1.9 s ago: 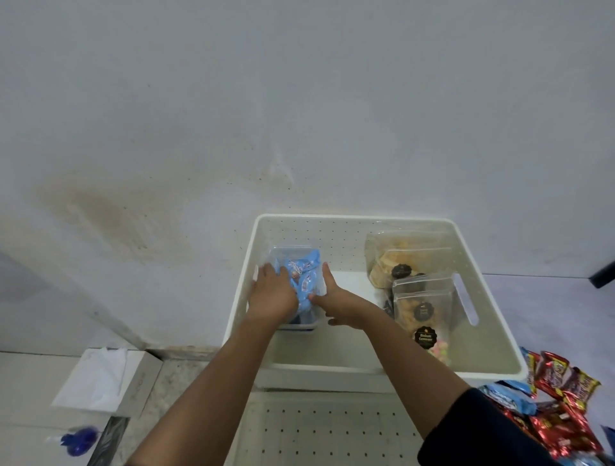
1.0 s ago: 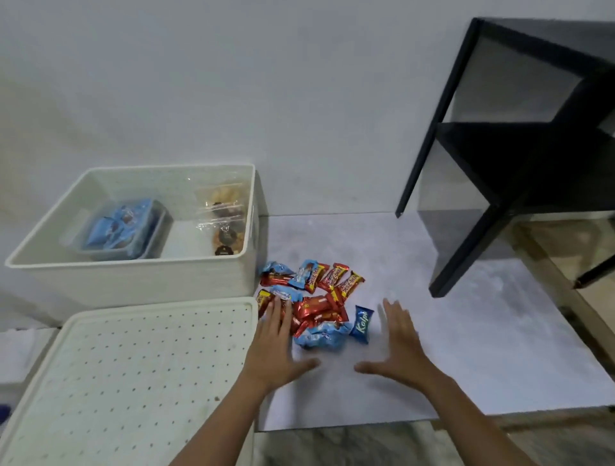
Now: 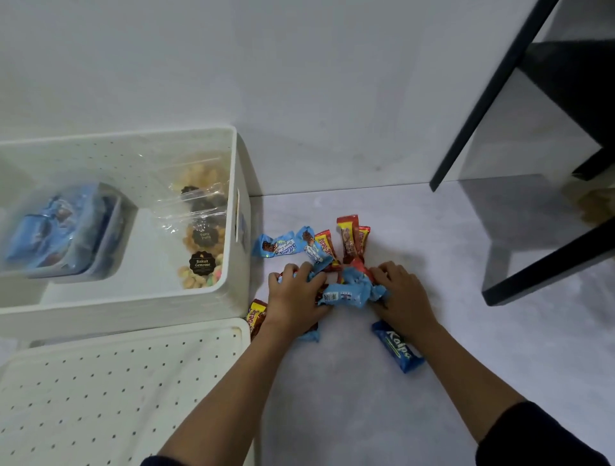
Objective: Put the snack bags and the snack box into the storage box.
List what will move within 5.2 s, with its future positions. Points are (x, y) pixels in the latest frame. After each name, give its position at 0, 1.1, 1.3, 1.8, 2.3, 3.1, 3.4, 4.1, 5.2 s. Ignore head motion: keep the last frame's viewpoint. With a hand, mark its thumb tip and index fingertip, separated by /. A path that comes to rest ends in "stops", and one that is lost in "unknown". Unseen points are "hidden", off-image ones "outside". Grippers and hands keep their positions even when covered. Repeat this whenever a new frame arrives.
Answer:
handful of blue and red snack packets: (322, 286) (46, 187) (64, 209) (138, 261) stops
handful of red snack packets: (365, 279) (106, 201) (117, 241) (160, 282) stops
handful of light blue and brown snack packets: (283, 245) (283, 245) (283, 245) (283, 245) (283, 245) (283, 245) (296, 257) (296, 228) (296, 228)
handful of blue, red and yellow snack packets: (348, 238) (348, 238) (348, 238) (348, 238) (348, 238) (348, 238) (348, 248) (334, 228) (334, 234)
left hand: (329, 302)/(317, 281) (17, 190)/(4, 225) (37, 205)/(26, 230) (96, 190)/(87, 187) (275, 261)/(274, 239) (338, 309)/(298, 279) (330, 279)/(301, 247) (317, 236)/(302, 212) (319, 230)/(299, 204)
right hand: (365, 296)/(372, 281) (97, 201)/(100, 221) (92, 235)/(99, 249) (123, 206)/(135, 199) (353, 270)/(361, 219) (364, 322)/(382, 268) (348, 296)/(360, 234) (326, 249)/(317, 221) (327, 253)/(319, 220)

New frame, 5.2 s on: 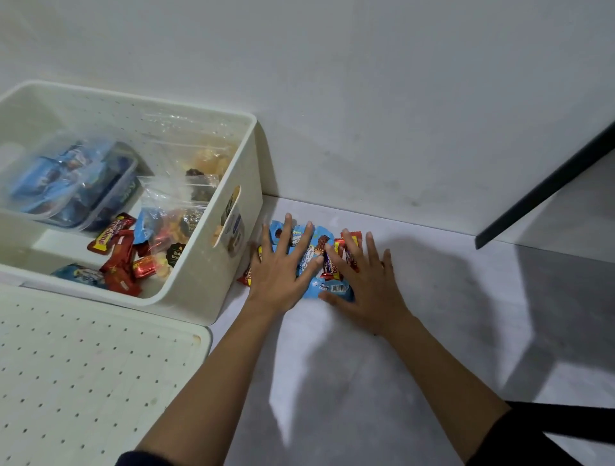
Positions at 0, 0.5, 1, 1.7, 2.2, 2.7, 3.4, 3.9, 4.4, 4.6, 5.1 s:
handful of light blue and brown snack packets: (293, 248) (301, 253) (307, 247) (308, 248) (306, 247) (303, 251) (305, 252) (304, 252) (305, 237) (313, 214) outside
handful of blue, red and yellow snack packets: (339, 264) (345, 272) (350, 276) (343, 278) (347, 279) (352, 277) (346, 280) (353, 279) (368, 252) (381, 237) (317, 96)
left hand: (321, 256)/(310, 220) (308, 256)/(303, 246) (307, 254)/(300, 255) (306, 252)/(301, 250) (304, 250)/(297, 251) (306, 248)/(299, 249) (308, 252)/(301, 251) (308, 249)/(301, 252) (309, 231)/(310, 234) (318, 208)/(320, 215) outside
right hand: (320, 287)/(326, 244) (330, 286)/(335, 264) (336, 278)/(346, 271) (330, 284)/(344, 265) (339, 289)/(350, 269) (340, 287)/(352, 263) (336, 288)/(346, 261) (340, 289)/(353, 278) (351, 261)/(369, 233) (365, 246)/(387, 215) (266, 87)/outside

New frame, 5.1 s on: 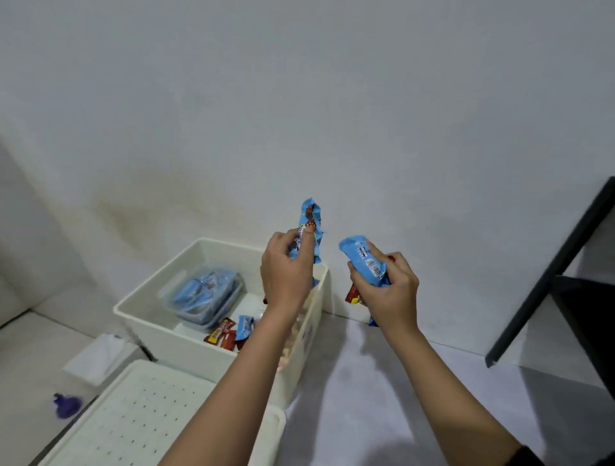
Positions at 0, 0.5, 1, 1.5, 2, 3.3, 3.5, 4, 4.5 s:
white perforated lid: (163, 428) (163, 428) (163, 428) (163, 428) (163, 428) (152, 299) (215, 301) (233, 299) (235, 298)
handful of light blue and brown snack packets: (306, 233) (196, 254) (216, 303) (213, 313) (213, 313) hidden hidden hidden hidden
handful of blue, red and yellow snack packets: (365, 264) (260, 283) (261, 312) (249, 311) (249, 311) hidden hidden hidden hidden
left hand: (312, 228)/(320, 239) (188, 247)/(202, 257) (209, 271)/(217, 272) (179, 267)/(194, 266) (36, 405)/(46, 395) outside/(12, 297) (95, 278)/(112, 277) (133, 282)/(145, 275) (137, 283)/(148, 278)
right hand: (351, 270)/(369, 241) (227, 273)/(232, 284) (219, 278)/(243, 275) (227, 285)/(227, 276) outside/(240, 452) (202, 337)/(226, 316) (268, 343)/(279, 332) (293, 325)/(292, 319) (296, 323)/(294, 318)

